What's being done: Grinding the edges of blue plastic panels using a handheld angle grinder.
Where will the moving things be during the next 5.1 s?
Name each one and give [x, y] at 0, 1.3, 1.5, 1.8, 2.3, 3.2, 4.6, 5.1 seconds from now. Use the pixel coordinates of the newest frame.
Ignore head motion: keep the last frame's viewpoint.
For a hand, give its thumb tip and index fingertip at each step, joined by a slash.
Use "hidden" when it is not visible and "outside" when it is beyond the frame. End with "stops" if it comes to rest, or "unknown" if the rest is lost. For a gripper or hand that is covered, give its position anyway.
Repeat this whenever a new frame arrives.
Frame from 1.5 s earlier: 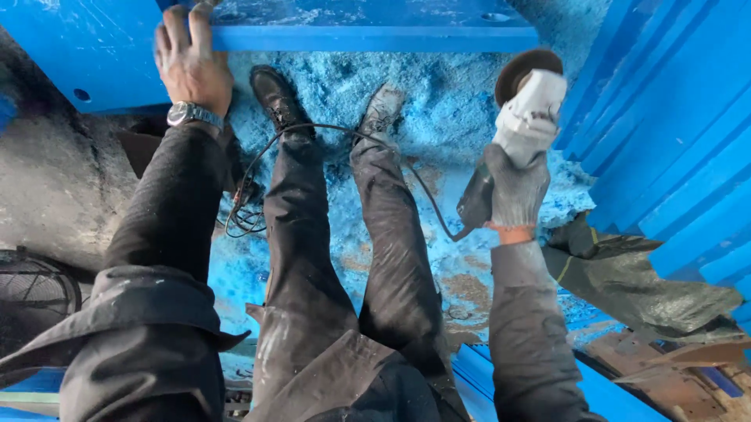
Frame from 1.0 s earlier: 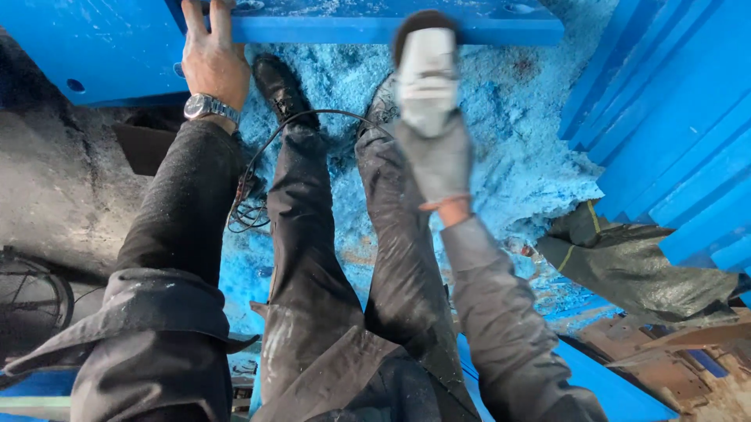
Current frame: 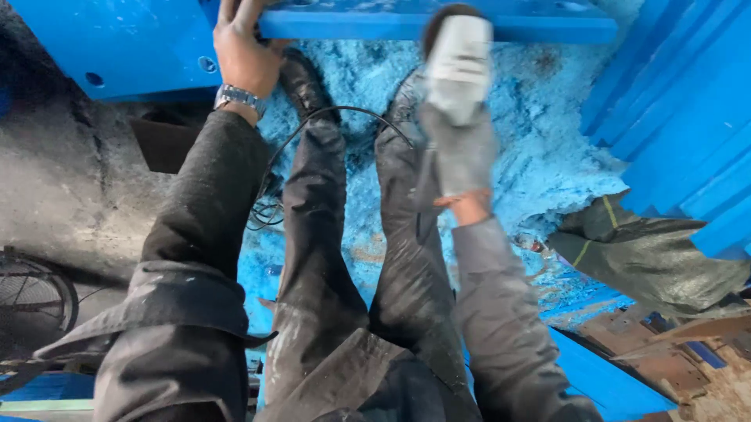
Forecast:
corded angle grinder: [453, 94] [526, 125] [416, 98] [450, 98] [594, 158] [578, 159] [403, 107] [374, 116]
blue plastic panel with corner holes: [422, 18] [440, 6] [453, 13] [423, 17] [446, 14] [411, 21] [434, 20] [424, 9]
left hand: [285, 36]/outside [311, 31]/outside [306, 30]/outside [303, 37]/outside [312, 54]/[311, 12] [390, 67]/[398, 17] [285, 30]/outside [283, 18]/outside
right hand: [424, 113]/[446, 98] [498, 128]/[521, 120] [388, 122]/[418, 97] [424, 119]/[451, 92] [591, 163]/[589, 155] [540, 180]/[572, 152] [379, 146]/[413, 104] [346, 141]/[378, 98]

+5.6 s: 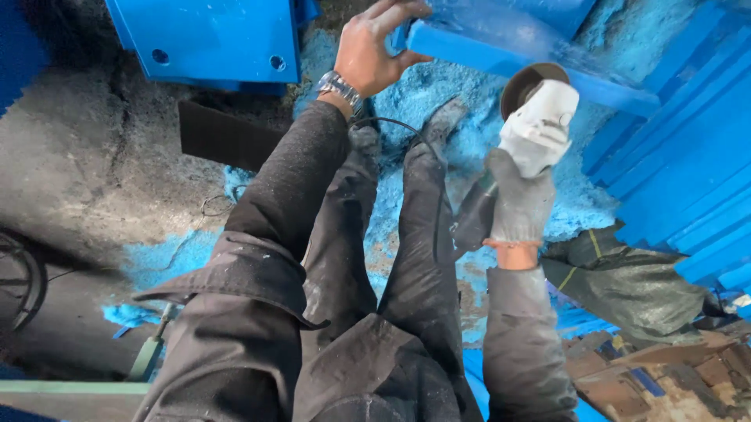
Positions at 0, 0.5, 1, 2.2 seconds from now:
corded angle grinder: [522, 147] [452, 142] [610, 196] [573, 217]
blue plastic panel with corner holes: [528, 49] [520, 73] [519, 72] [442, 35]
left hand: [421, 56]/[425, 12] [407, 74]/[420, 40] [409, 65]/[422, 36] [535, 75]/[556, 51]
right hand: [494, 154]/[509, 140] [423, 159]/[440, 152] [606, 184]/[604, 182] [564, 218]/[562, 212]

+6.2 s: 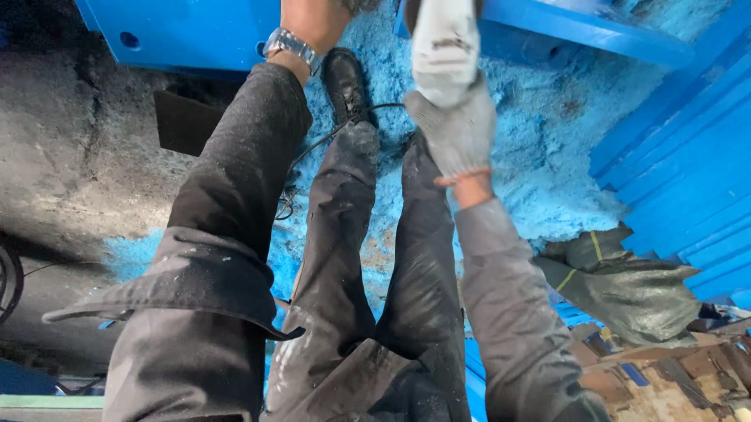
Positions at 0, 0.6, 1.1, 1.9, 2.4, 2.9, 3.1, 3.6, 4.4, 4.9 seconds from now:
corded angle grinder: [444, 70] [438, 65] [480, 79] [390, 82] [504, 119] [416, 83] [425, 89] [376, 79] [517, 106] [673, 166]
blue plastic panel with corner holes: [546, 21] [531, 23] [548, 14] [535, 15] [511, 17] [513, 26] [511, 30] [515, 34] [499, 24] [501, 20]
left hand: [341, 2]/[339, 3] [348, 7]/outside outside [372, 1]/outside [369, 4]/outside [376, 20]/outside [359, 19]/outside [345, 7]/outside [383, 22]/outside [434, 34]/outside
right hand: [417, 93]/[450, 62] [402, 91]/[440, 61] [444, 94]/[477, 75] [350, 104]/[381, 83] [481, 120]/[494, 123] [378, 102]/[392, 86] [391, 104]/[413, 88] [337, 94]/[392, 91] [490, 121]/[511, 104] [672, 157]/[665, 153]

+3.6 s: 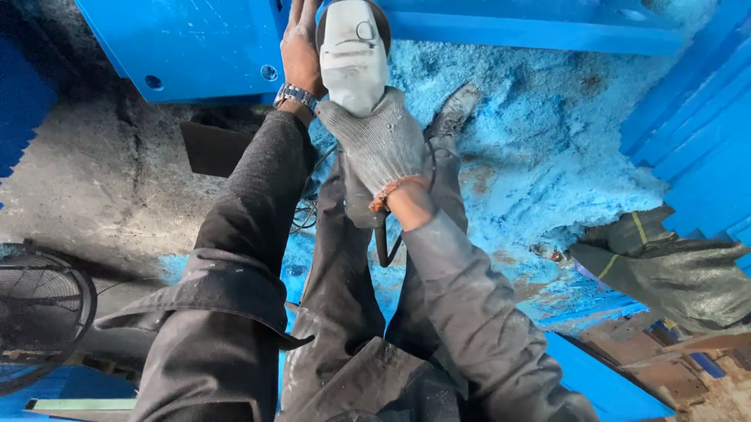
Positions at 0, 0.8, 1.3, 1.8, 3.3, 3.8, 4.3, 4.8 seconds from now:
corded angle grinder: [357, 91] [500, 98] [692, 137] [608, 203] [500, 157] [490, 152] [497, 154] [509, 166]
blue plastic panel with corner holes: [505, 21] [486, 18] [495, 13] hidden [169, 53] [203, 28] stops
left hand: [332, 23]/outside [362, 35]/outside [415, 37]/outside unknown
right hand: [320, 112]/[375, 100] [473, 117]/[496, 96] [688, 128]/[683, 124] [611, 194]/[598, 194] [477, 159]/[501, 150] [471, 156]/[487, 143] [483, 163]/[495, 153] [498, 170]/[507, 161]

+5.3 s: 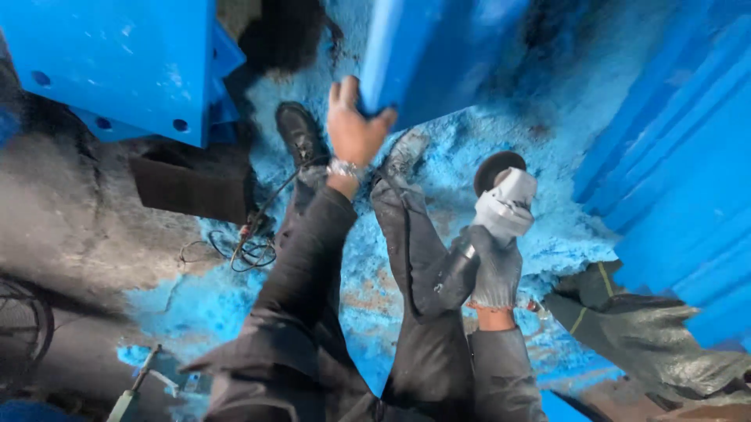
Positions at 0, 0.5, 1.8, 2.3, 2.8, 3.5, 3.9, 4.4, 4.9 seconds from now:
corded angle grinder: [490, 225] [544, 248] [534, 246] [538, 245] [521, 240] [570, 278] [587, 257] [616, 187] [585, 133]
left hand: [389, 110]/[359, 89] [379, 146]/[372, 104] unknown
right hand: [472, 233]/[479, 223] [526, 255]/[530, 240] [518, 255]/[528, 237] [530, 255]/[525, 237] [509, 248]/[512, 233] [557, 284]/[554, 261] [569, 270]/[567, 248] [587, 194]/[603, 183] [546, 145]/[575, 123]

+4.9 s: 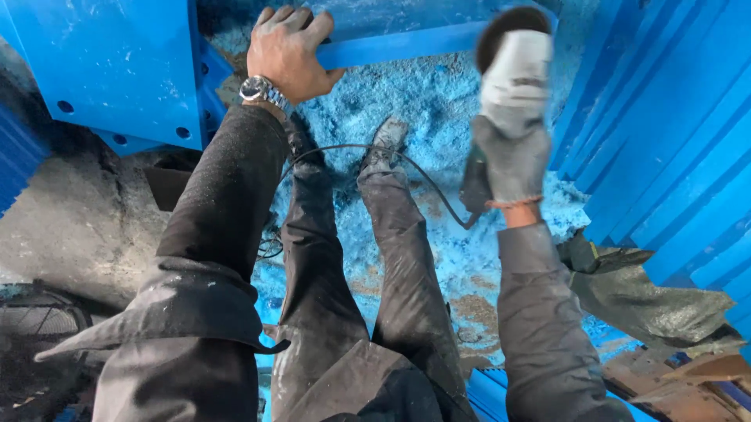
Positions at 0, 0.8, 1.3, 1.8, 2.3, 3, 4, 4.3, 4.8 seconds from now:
corded angle grinder: [507, 108] [551, 113] [444, 109] [340, 106] [347, 139] [530, 138] [605, 175] [539, 200] [528, 199]
blue plastic panel with corner holes: [422, 28] [425, 30] [412, 17] [418, 19] [413, 30] [412, 42] [400, 32] [384, 27] [361, 14]
left hand: [335, 66]/[323, 21] [336, 63]/[323, 31] [305, 57]/[304, 21] [298, 63]/[295, 24] [308, 67]/[300, 30] [300, 76]/[299, 45] [470, 58]/[490, 16] [491, 49]/[510, 8] [350, 62]/[336, 32]
right hand: [475, 121]/[499, 100] [525, 120]/[537, 113] [408, 125]/[430, 109] [318, 139]/[346, 105] [327, 156]/[351, 134] [516, 125]/[522, 124] [602, 162]/[599, 159] [540, 193]/[530, 196] [517, 199]/[518, 194]

